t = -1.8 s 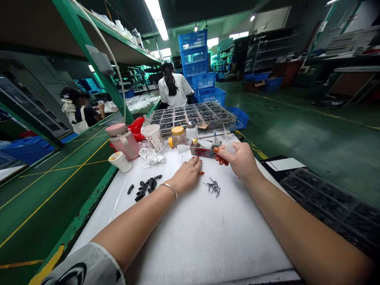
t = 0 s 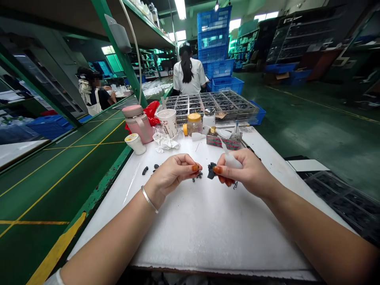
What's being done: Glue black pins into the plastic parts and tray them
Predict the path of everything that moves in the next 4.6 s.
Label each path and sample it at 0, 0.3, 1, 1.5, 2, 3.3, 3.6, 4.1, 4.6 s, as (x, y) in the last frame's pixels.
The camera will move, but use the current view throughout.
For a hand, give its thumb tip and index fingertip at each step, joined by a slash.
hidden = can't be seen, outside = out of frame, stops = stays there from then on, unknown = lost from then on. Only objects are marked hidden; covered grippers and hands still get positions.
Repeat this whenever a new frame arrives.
white glue bottle: (232, 161) (226, 169) (222, 169) (222, 173) (221, 177) (220, 183) (222, 190) (219, 185) (228, 168)
black plastic assembly: (212, 170) (205, 179) (203, 178) (203, 178) (201, 178) (198, 189) (199, 193) (198, 190) (207, 177)
left hand: (201, 167)/(195, 167) (198, 170)/(197, 168) (199, 170)/(199, 171) (199, 167)/(197, 174) (199, 167)/(196, 175) (193, 181)/(194, 183) (193, 186)/(193, 189) (195, 180)/(194, 184) (194, 167)/(198, 175)
right hand: (213, 173)/(220, 177) (206, 182)/(215, 187) (203, 181)/(212, 186) (203, 181)/(212, 188) (202, 179)/(213, 187) (202, 191)/(204, 196) (207, 193)/(204, 199) (208, 189)/(204, 195) (211, 178)/(219, 182)

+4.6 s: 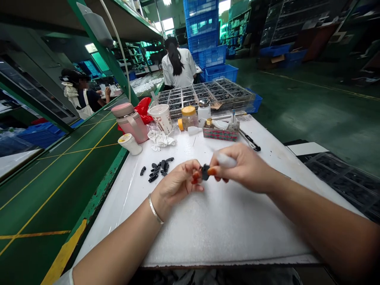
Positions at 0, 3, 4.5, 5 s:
white glue bottle: (226, 161) outside hidden hidden
right hand: (208, 173)/(217, 176) outside unknown

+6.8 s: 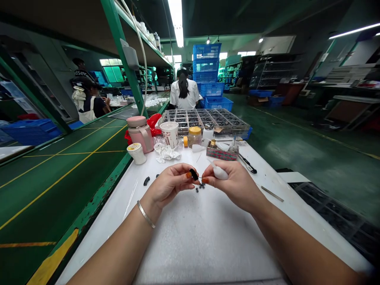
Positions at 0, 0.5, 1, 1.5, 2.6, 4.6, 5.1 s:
white glue bottle: (220, 173) (213, 177) (211, 176) (215, 171) (231, 155) hidden hidden
right hand: (205, 177)/(204, 179) (206, 181)/(206, 176) (203, 179)/(203, 176) (202, 174)/(205, 171) (224, 155)/(224, 156) unknown

